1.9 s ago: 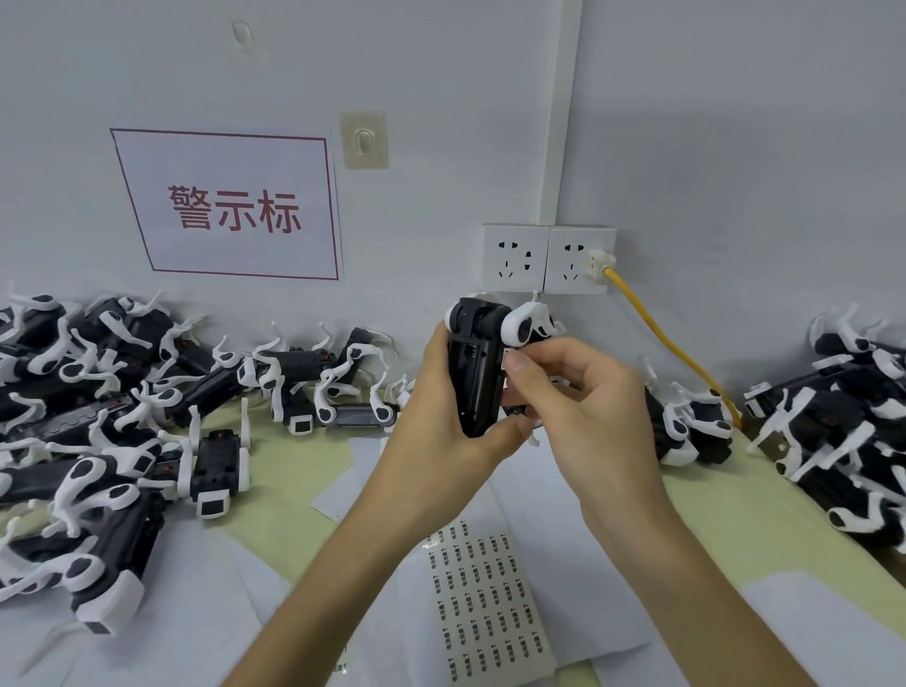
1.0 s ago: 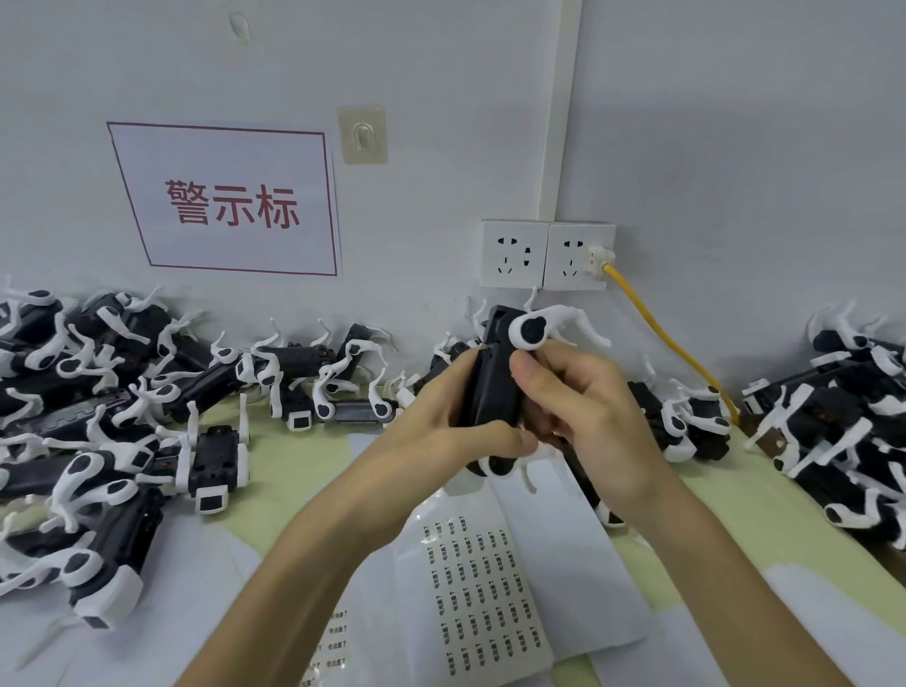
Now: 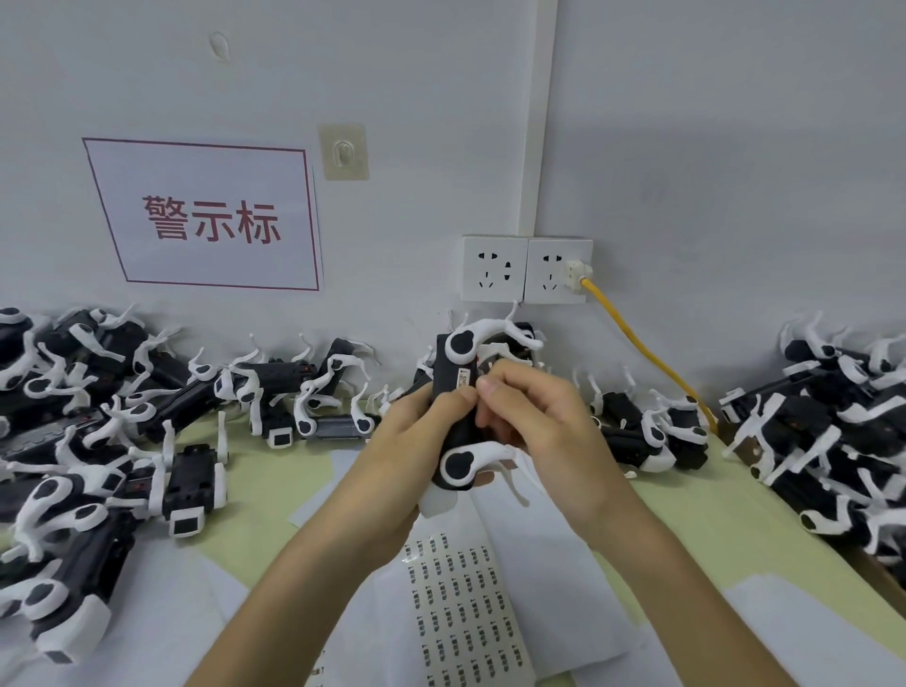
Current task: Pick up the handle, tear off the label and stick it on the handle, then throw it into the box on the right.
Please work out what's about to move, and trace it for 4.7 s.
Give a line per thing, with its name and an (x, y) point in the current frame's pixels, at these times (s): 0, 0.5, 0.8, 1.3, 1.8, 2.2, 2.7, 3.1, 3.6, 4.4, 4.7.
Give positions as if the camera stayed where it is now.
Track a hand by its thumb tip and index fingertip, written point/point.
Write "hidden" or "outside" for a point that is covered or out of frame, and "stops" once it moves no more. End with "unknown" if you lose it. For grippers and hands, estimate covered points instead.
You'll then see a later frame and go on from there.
black and white robot dog toy body (handle): (457, 408) (438, 420) (472, 476) (524, 390) hidden hidden hidden hidden hidden hidden hidden
black and white robot dog toy body (handle): (191, 482) (191, 482) (191, 482) (191, 482) (191, 482) (178, 464) (239, 453) (309, 442) (334, 467) (348, 489) (346, 496)
white sheet of sticker labels: (456, 592) (456, 592) (456, 592) (456, 592) (456, 592) (456, 592) (456, 592) (398, 561) (406, 498) (415, 515) (415, 510)
small white sticker label: hidden hidden hidden (425, 472) (425, 472) (425, 472) (425, 472) (420, 456) (459, 379) (452, 393) (457, 404)
small white sticker label: hidden hidden hidden (434, 471) (434, 471) (434, 471) (434, 471) (429, 454) (469, 377) (456, 393) (457, 406)
left hand: (485, 383)/(499, 406) (449, 376)/(468, 407) (507, 458)/(510, 452) (370, 351)/(425, 368) (267, 367)/(284, 357) (249, 436)/(206, 408) (242, 417)/(289, 431) (310, 413)/(359, 414) (357, 376)/(398, 401) (435, 411)/(441, 408) (441, 421)/(448, 414)
right hand: (482, 381)/(488, 428) (552, 334)/(537, 380) (517, 432)/(479, 387) (572, 377)/(552, 394) (819, 412)/(774, 390) (634, 353)/(603, 355) (483, 466)/(475, 472) (464, 493)/(448, 431) (505, 433)/(467, 367) (453, 406)/(455, 366) (454, 413)/(453, 390)

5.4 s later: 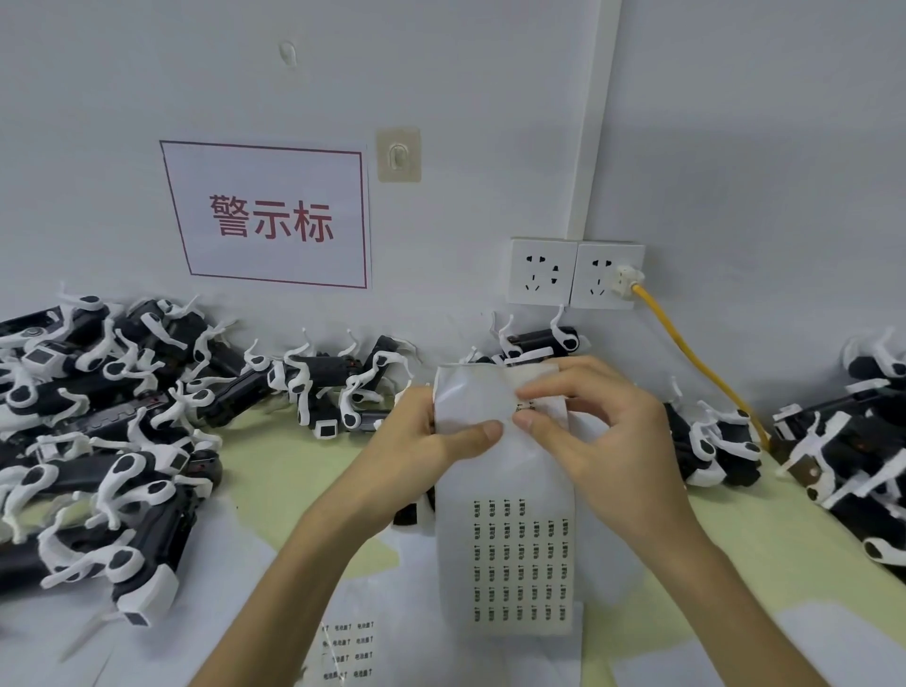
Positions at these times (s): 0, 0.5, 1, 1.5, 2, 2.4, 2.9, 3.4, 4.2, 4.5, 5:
black and white robot dog toy body (handle): (411, 499) (418, 502) (359, 438) (390, 478) (390, 475) (393, 484) (393, 416) (466, 425) (535, 438) (490, 387) (508, 378)
white sheet of sticker labels: (505, 503) (517, 509) (506, 592) stops
small white sticker label: (521, 405) (518, 413) (516, 371) (510, 383) (500, 372) (512, 376) (523, 378) (522, 304) (562, 313) (607, 305) (537, 365)
left hand: (503, 421)/(518, 403) (503, 418)/(516, 417) (382, 332)/(363, 321) (506, 379)/(508, 378) (493, 371)/(499, 367) (506, 381)/(518, 378) (394, 311)/(415, 307) (368, 292)/(370, 289) (575, 512)/(559, 436) (540, 437)/(510, 386) (570, 415)/(528, 369)
right hand: (516, 417)/(519, 397) (519, 415)/(526, 411) (551, 391)/(521, 373) (547, 389)/(512, 384) (518, 388)/(510, 366) (514, 386)/(515, 387) (525, 393)/(527, 383) (469, 444)/(525, 313) (551, 418)/(557, 315) (622, 331)/(606, 317) (543, 365)/(537, 375)

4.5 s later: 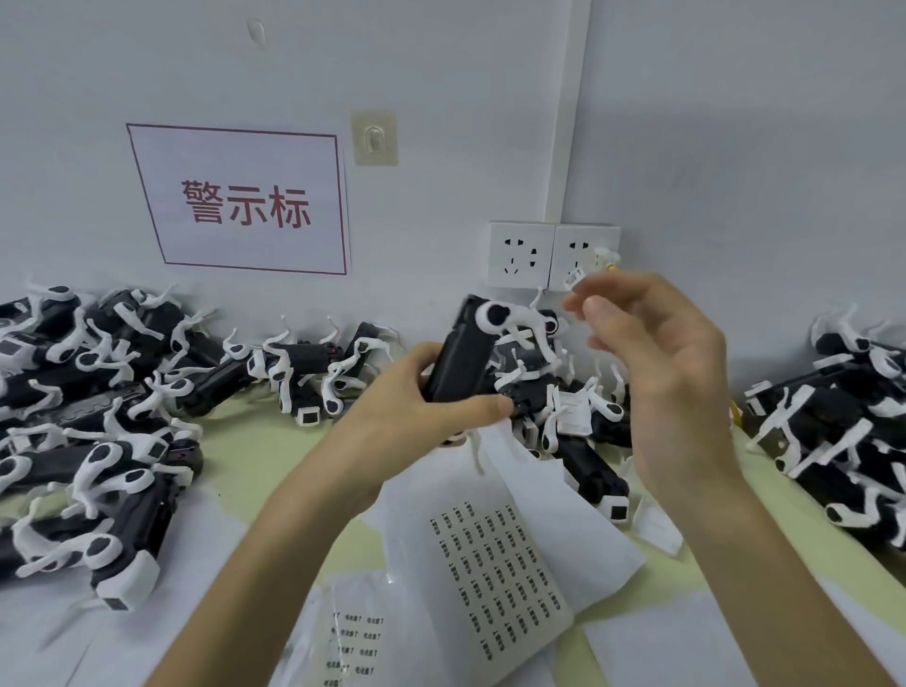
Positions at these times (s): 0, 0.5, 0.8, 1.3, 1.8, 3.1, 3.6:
black and white robot dog toy body (handle): (462, 361) (477, 351) (483, 354) (487, 354) (491, 356) (505, 363) (493, 364)
small white sticker label: (573, 279) (508, 340) (514, 341) (519, 340) (523, 342) (530, 345) (514, 344)
left hand: (513, 410)/(485, 364) (541, 389)/(501, 346) (545, 396)/(505, 346) (551, 396)/(504, 338) (549, 398)/(503, 332) (564, 421)/(536, 368) (552, 407)/(510, 354)
right hand: (589, 304)/(574, 292) (515, 340)/(509, 351) (517, 339)/(512, 350) (521, 337)/(514, 346) (523, 341)/(524, 357) (544, 337)/(555, 402) (530, 354)/(516, 398)

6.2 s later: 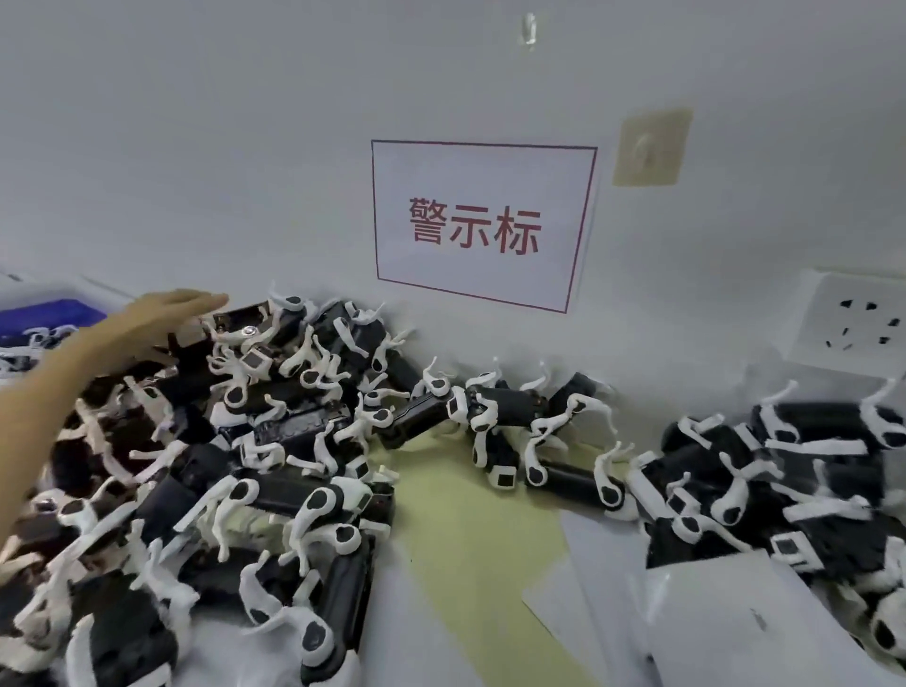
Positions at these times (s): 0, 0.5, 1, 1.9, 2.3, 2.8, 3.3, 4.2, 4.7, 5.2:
black and white robot dog toy body (handle): hidden hidden hidden hidden (533, 658) (524, 646) (592, 534) outside (778, 540) (645, 502)
bunch of black and white robot dog toy bodies: (290, 375) hidden hidden hidden (616, 658) outside stops

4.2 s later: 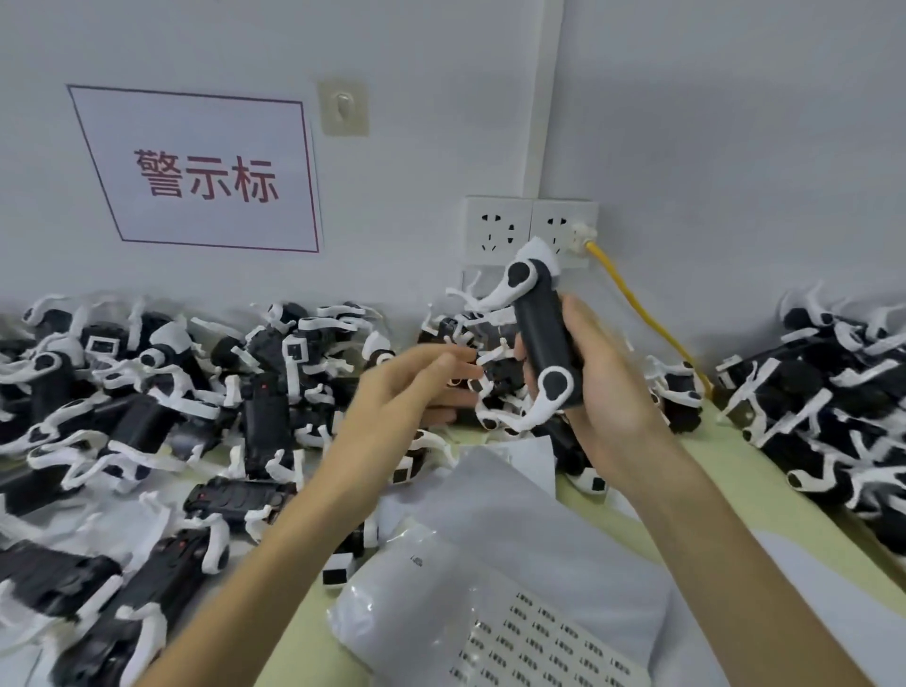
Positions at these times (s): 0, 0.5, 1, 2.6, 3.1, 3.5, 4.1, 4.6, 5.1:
black and white robot dog toy body (handle): (545, 337) (387, 349) (316, 352) (390, 420) (375, 393) (308, 329) (419, 321) (485, 394) (405, 344)
white sheet of sticker labels: (488, 623) (488, 623) (488, 623) (562, 492) (543, 439) (424, 601) stops
small white sticker label: (416, 561) (416, 561) (416, 561) (502, 370) (506, 338) (478, 292) (536, 239) (510, 258) (550, 257)
left hand: (455, 360)/(478, 356) (397, 320)/(430, 333) (360, 330)/(366, 328) (427, 483)/(479, 404) (426, 413)/(448, 346) (312, 272)/(344, 287) (434, 319)/(461, 318) (512, 399)/(479, 327) (428, 327)/(433, 347)
right hand: (559, 298)/(517, 307) (437, 392)/(408, 339) (443, 582)/(467, 563) (496, 385)/(489, 366) (511, 342)/(508, 335) (499, 348)/(481, 290) (443, 364)/(537, 241) (504, 386)/(514, 262) (608, 262)/(554, 258)

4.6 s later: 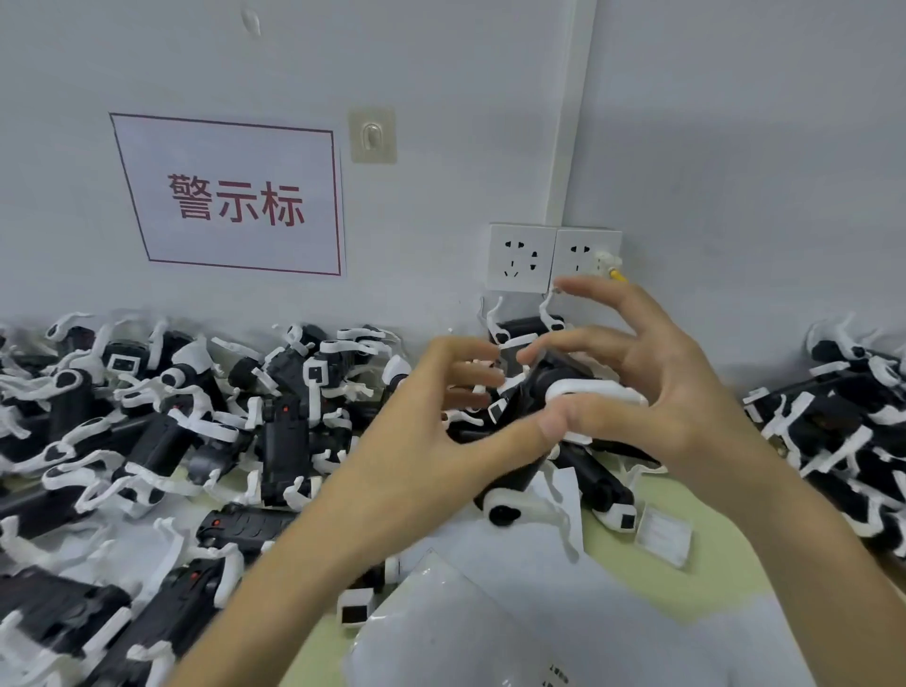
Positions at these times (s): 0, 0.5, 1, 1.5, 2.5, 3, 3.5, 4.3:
black and white robot dog toy body (handle): (527, 425) (437, 370) (443, 379) (457, 377) (482, 386) (486, 387) (479, 394) (480, 421)
small white sticker label: (556, 285) (598, 285) (516, 361) (517, 360) (520, 367) (520, 369) (500, 361) (487, 385)
left hand: (562, 432)/(517, 354) (464, 353)/(464, 373) (484, 368)/(487, 363) (486, 374)/(496, 363) (507, 398)/(511, 347) (512, 397)/(514, 339) (503, 385)/(529, 365) (527, 424)/(520, 432)
right hand: (547, 417)/(554, 289) (656, 291)/(598, 285) (535, 369)/(507, 346) (516, 361)/(556, 278) (520, 355)/(565, 282) (522, 363)/(557, 296) (532, 336)/(539, 314) (571, 325)/(562, 291)

